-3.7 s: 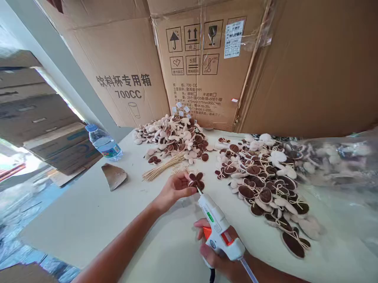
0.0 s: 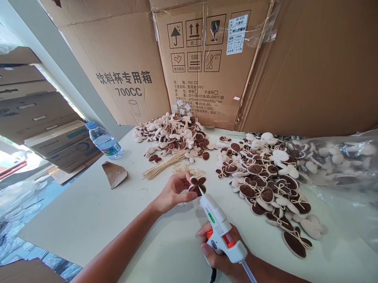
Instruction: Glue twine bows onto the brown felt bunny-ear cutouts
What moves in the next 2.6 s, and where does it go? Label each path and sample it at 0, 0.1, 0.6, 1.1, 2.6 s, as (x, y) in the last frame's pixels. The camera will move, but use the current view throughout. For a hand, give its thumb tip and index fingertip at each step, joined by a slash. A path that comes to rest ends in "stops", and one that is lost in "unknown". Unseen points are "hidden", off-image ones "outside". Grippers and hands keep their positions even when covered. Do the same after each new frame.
right hand: (202, 257)/(199, 242) (202, 256)/(199, 242) (202, 256)/(200, 242) (202, 255)/(200, 243) (202, 247)/(202, 236)

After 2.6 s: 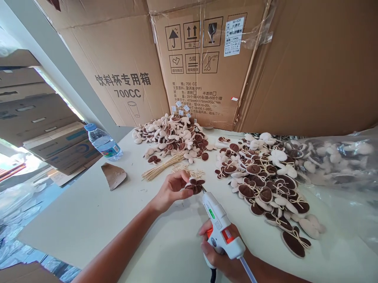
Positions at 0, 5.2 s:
brown felt bunny-ear cutout: (196, 186) (203, 195)
left hand: (194, 192)/(187, 186) (203, 187)/(205, 188)

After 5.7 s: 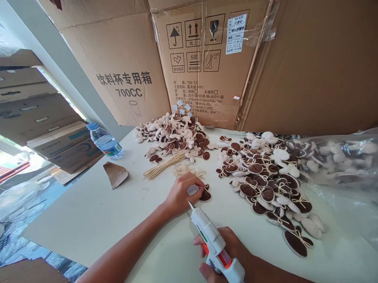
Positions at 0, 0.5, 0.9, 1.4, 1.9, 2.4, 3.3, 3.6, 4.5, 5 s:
left hand: (203, 188)/(205, 189) (202, 188)/(206, 188) (201, 189)/(206, 188) (200, 189)/(207, 188) (201, 189)/(206, 189) (201, 189)/(206, 189) (200, 189)/(206, 190) (202, 192)/(207, 190) (205, 195)/(207, 193) (205, 194)/(206, 195)

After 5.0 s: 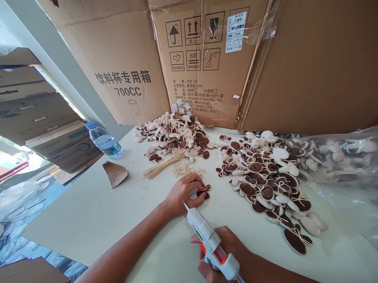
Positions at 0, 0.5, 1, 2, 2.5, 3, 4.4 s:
left hand: (205, 193)/(206, 194) (203, 193)/(208, 191) (204, 193)/(206, 194) (205, 195)/(206, 194) (207, 197)/(205, 195) (208, 197)/(204, 195) (211, 200)/(203, 192)

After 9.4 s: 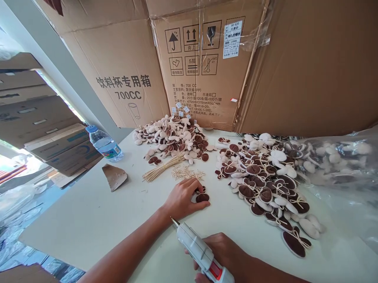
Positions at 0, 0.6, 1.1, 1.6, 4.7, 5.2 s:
left hand: (210, 204)/(202, 194) (210, 204)/(202, 196) (203, 206)/(207, 190) (228, 159)/(223, 147) (203, 185)/(198, 178) (205, 190)/(199, 186)

